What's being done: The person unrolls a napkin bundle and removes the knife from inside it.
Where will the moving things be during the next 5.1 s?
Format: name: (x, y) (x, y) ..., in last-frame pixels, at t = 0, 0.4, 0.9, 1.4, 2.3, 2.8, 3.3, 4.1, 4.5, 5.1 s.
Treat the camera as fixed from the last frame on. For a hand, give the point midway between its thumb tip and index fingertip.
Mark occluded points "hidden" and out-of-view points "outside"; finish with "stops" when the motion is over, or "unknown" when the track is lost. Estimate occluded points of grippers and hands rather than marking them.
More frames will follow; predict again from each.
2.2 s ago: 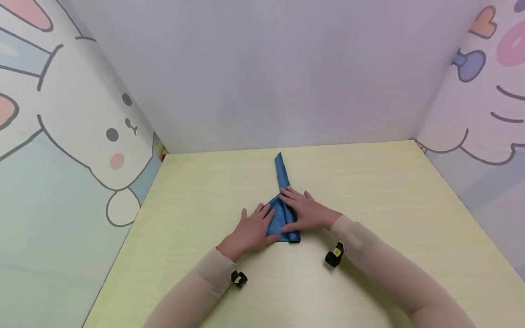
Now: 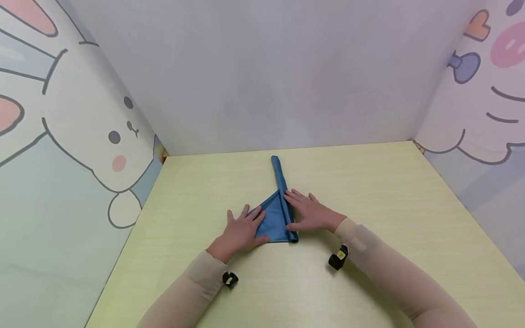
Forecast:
right hand: (285, 213) (288, 212) (291, 211) (296, 210) (279, 212) unknown

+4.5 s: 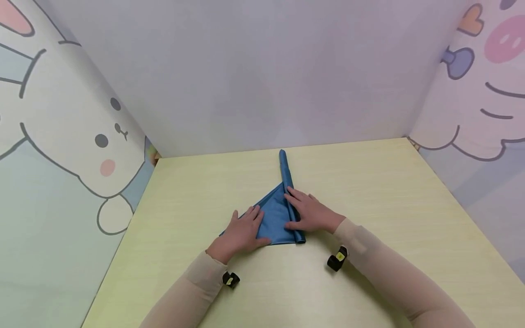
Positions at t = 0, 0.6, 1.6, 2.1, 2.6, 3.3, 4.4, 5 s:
right hand: (285, 212) (290, 210) (300, 210) (290, 210) stops

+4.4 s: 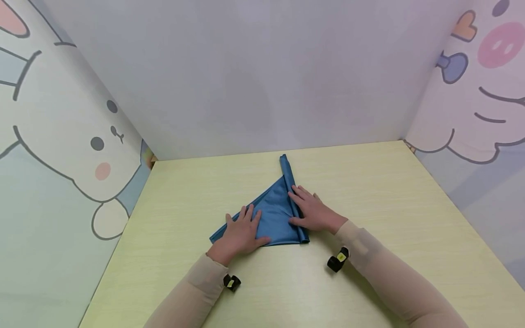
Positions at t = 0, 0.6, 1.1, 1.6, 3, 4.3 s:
blue cloth napkin: hidden (274, 212) (274, 212) (276, 211) (258, 211) (252, 210)

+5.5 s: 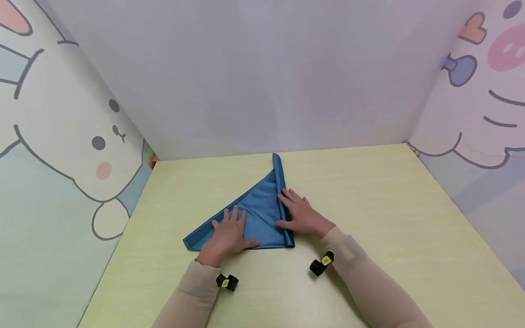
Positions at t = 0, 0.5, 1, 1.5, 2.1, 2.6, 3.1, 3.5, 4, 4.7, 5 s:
right hand: (277, 210) (280, 209) (283, 208) (288, 209) (285, 210) (276, 217) (278, 216) (282, 216) unknown

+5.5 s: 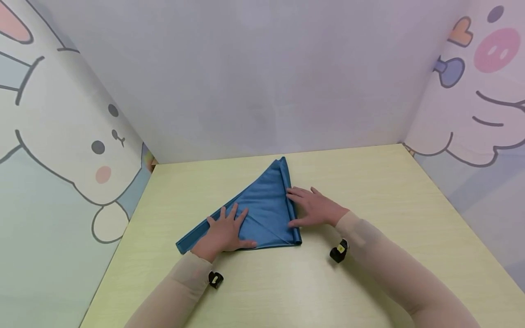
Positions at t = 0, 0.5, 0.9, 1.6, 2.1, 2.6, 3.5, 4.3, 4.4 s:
right hand: (289, 212) (295, 212) (294, 212) (283, 220) (276, 222) unknown

